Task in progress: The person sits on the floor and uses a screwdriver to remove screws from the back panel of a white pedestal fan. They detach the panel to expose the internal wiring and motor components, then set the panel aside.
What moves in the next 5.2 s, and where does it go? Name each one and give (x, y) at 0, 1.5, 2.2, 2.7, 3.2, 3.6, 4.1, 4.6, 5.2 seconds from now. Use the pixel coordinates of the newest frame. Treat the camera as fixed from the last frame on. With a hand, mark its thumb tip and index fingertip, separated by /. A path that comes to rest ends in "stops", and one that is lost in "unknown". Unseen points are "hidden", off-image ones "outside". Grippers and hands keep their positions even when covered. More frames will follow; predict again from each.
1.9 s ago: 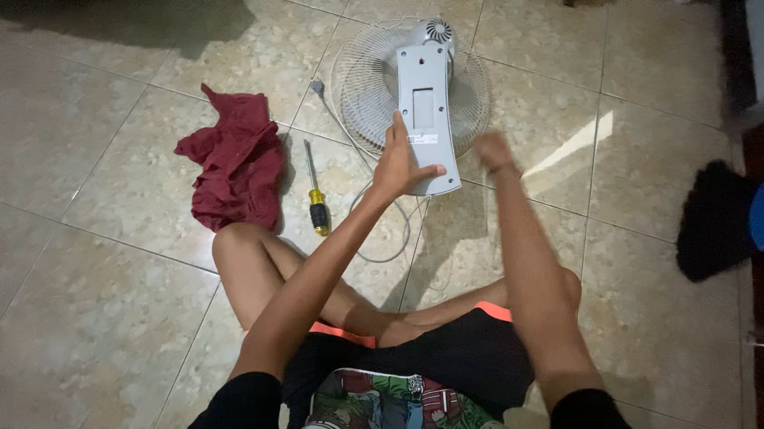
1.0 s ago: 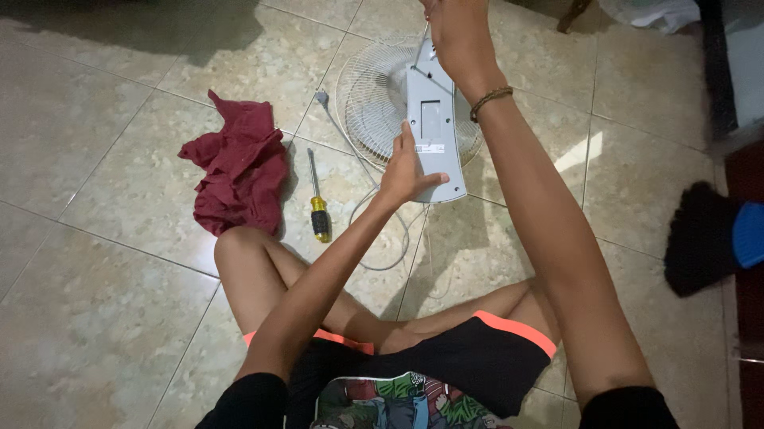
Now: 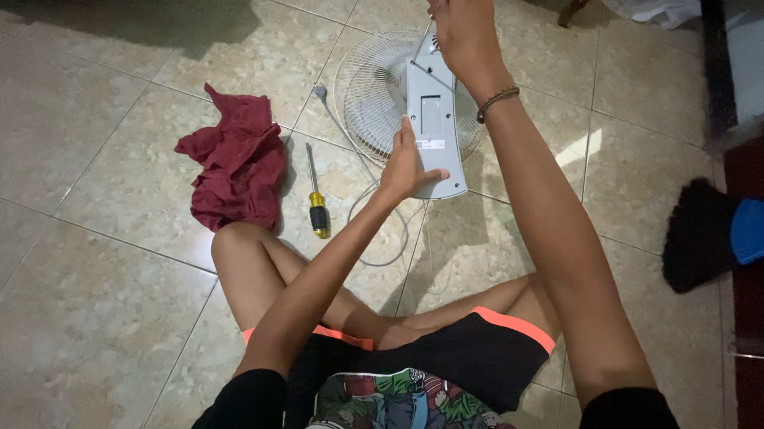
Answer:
red-handled screwdriver: (431, 20) hidden (427, 31) (425, 17) (434, 19) (446, 22) (434, 35) (424, 40) (487, 54)
left hand: (447, 176)/(399, 116) (450, 176)/(399, 118) (453, 180)/(402, 123) (451, 181)/(403, 122) (451, 179)/(405, 120) (452, 179)/(406, 122) (453, 180)/(410, 119) (452, 180)/(407, 118) (438, 153)/(422, 139)

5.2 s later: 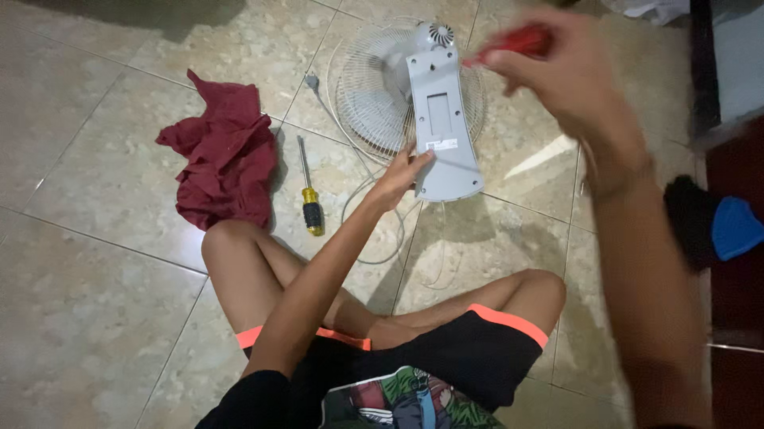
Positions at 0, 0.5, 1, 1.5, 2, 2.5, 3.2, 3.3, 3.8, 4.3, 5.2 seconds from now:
red-handled screwdriver: (487, 56) (484, 94) (457, 88) (453, 90) (441, 81) (443, 88) (446, 79) (450, 79) (504, 17) (467, 15) outside
left hand: (431, 153)/(414, 139) (436, 153)/(427, 141) (437, 150)/(426, 139) (438, 149)/(428, 138) (435, 156)/(425, 138) (436, 157)/(426, 145) (436, 156)/(424, 145) (435, 158)/(423, 145) (435, 159)/(424, 143) (438, 158)/(424, 146) (440, 160)/(429, 149)
right hand: (496, 59)/(500, 42) (559, 44)/(518, 78) (504, 36)/(482, 75) (495, 43)/(473, 79) (451, 44)/(438, 72) (448, 32)/(456, 35) (455, 60)/(451, 36) (449, 60)/(456, 34) (514, 1)/outside outside outside

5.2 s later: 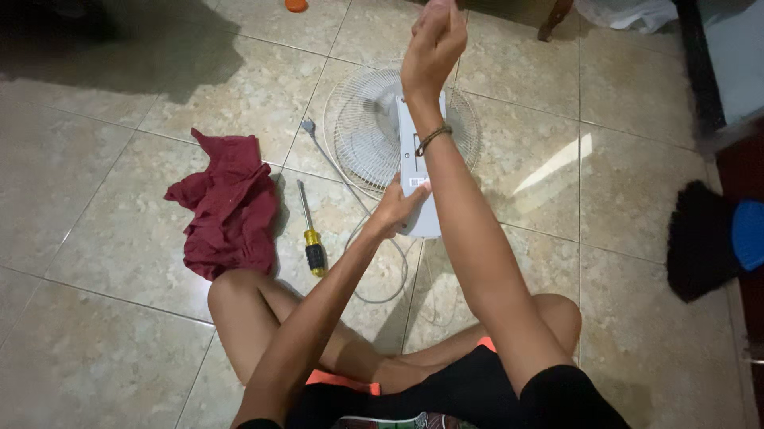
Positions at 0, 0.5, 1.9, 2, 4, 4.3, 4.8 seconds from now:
red-handled screwdriver: (430, 21) (407, 35) (423, 30) (417, 50) (421, 40) (425, 48) (428, 48)
right hand: (441, 3)/(424, 35) outside/(403, 14) (449, 3)/(426, 33) outside/(423, 38) outside/(432, 21) (434, 16)/(439, 28) (426, 20)/(435, 32)

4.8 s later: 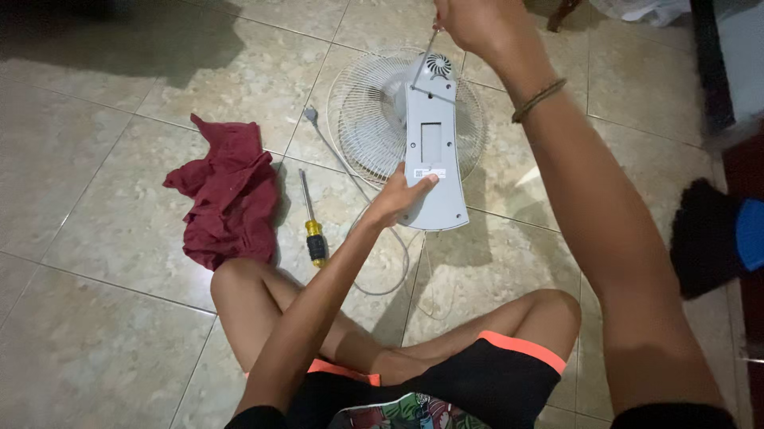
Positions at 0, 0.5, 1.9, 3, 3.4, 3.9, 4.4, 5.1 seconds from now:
red-handled screwdriver: (436, 30) (435, 32) (427, 27) (416, 54) (420, 47) (420, 46) (443, 8) (476, 121)
right hand: (435, 0)/(444, 13) (433, 15)/(440, 14) (428, 11)/(425, 12) (421, 20)/(411, 7) (427, 19)/(427, 17) (412, 24)/(426, 26) (439, 6)/(442, 8) (404, 76)/(412, 76)

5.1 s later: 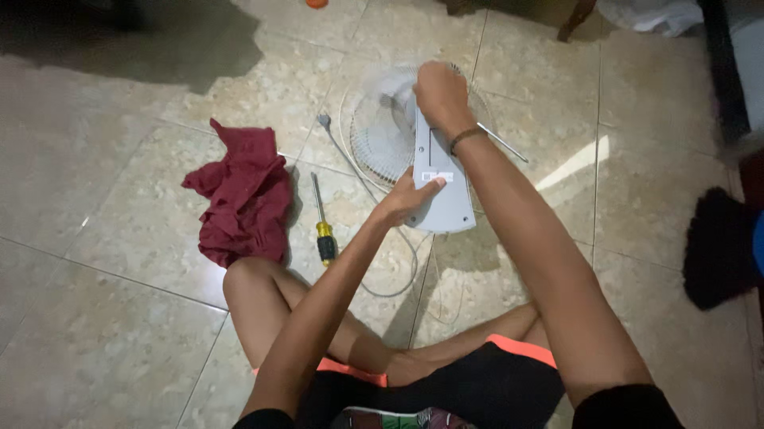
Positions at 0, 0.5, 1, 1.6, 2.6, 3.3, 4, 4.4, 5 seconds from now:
red-handled screwdriver: (487, 131) (486, 122) (487, 127) (493, 138) hidden (500, 193) (448, 209) (433, 216) (428, 234)
right hand: (416, 88)/(424, 87) (429, 94)/(424, 90) (428, 91)/(426, 88) (430, 97)/(426, 93) (469, 223)/(471, 219) (554, 146)/(527, 165) (476, 181)/(466, 193) (452, 210)/(430, 211) (433, 229)/(421, 228)

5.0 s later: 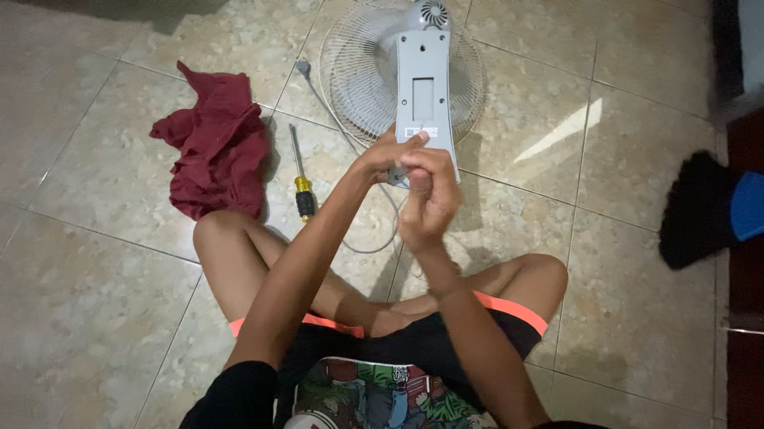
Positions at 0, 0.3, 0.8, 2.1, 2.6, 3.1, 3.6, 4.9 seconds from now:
red-handled screwdriver: (415, 175) (403, 192) (383, 203) (418, 151) (425, 141) (427, 141) (437, 142) (493, 148)
left hand: (425, 135)/(420, 119) (423, 139)/(423, 127) (423, 139)/(422, 128) (425, 138)/(429, 135) (424, 134)/(428, 127) (423, 129)/(429, 127) (425, 133)/(427, 130) (425, 133)/(421, 130)
right hand: (421, 169)/(409, 170) (403, 183)/(414, 201) (377, 199)/(384, 211) (408, 153)/(415, 128) (426, 149)/(425, 113) (427, 141)/(430, 101) (443, 136)/(446, 113) (493, 136)/(499, 109)

